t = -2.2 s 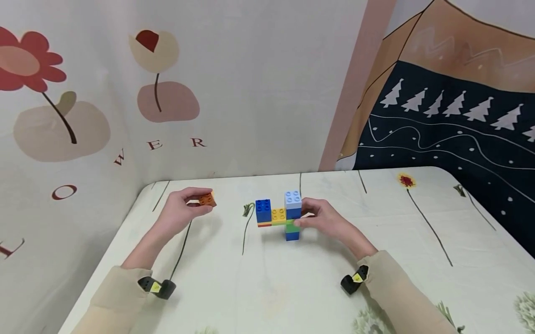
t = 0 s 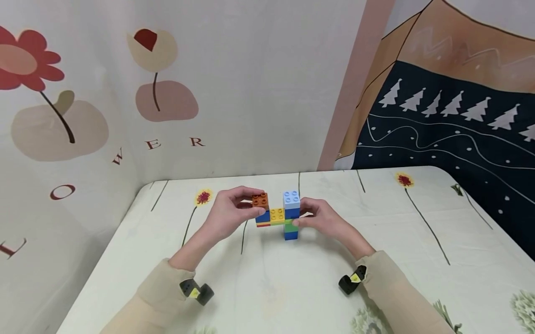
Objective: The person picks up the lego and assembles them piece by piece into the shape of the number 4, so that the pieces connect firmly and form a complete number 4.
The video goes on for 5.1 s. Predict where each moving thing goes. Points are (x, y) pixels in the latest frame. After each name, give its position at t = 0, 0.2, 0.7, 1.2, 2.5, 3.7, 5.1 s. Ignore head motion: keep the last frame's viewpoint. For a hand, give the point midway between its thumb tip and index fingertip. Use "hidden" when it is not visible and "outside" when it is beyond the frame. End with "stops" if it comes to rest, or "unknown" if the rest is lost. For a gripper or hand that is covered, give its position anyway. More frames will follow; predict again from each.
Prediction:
brown-orange square lego brick: (260, 201) (261, 201) (261, 202) (261, 201) (261, 201) (264, 179) (269, 188)
multicolored lego assembly: (283, 216) (283, 216) (283, 216) (283, 216) (282, 217) (284, 204) (288, 207)
left hand: (256, 202) (257, 202) (258, 203) (258, 203) (249, 211) (254, 197) (259, 206)
right hand: (284, 215) (284, 215) (284, 215) (284, 215) (284, 215) (289, 199) (292, 202)

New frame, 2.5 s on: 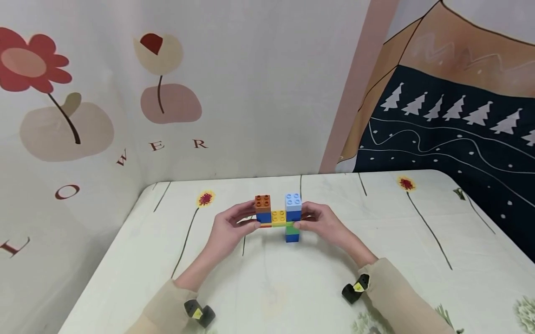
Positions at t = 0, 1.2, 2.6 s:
brown-orange square lego brick: (262, 203) (266, 180) (271, 190)
multicolored lego assembly: (283, 219) (286, 206) (289, 209)
left hand: (250, 213) (256, 199) (261, 207)
right hand: (285, 217) (291, 201) (294, 204)

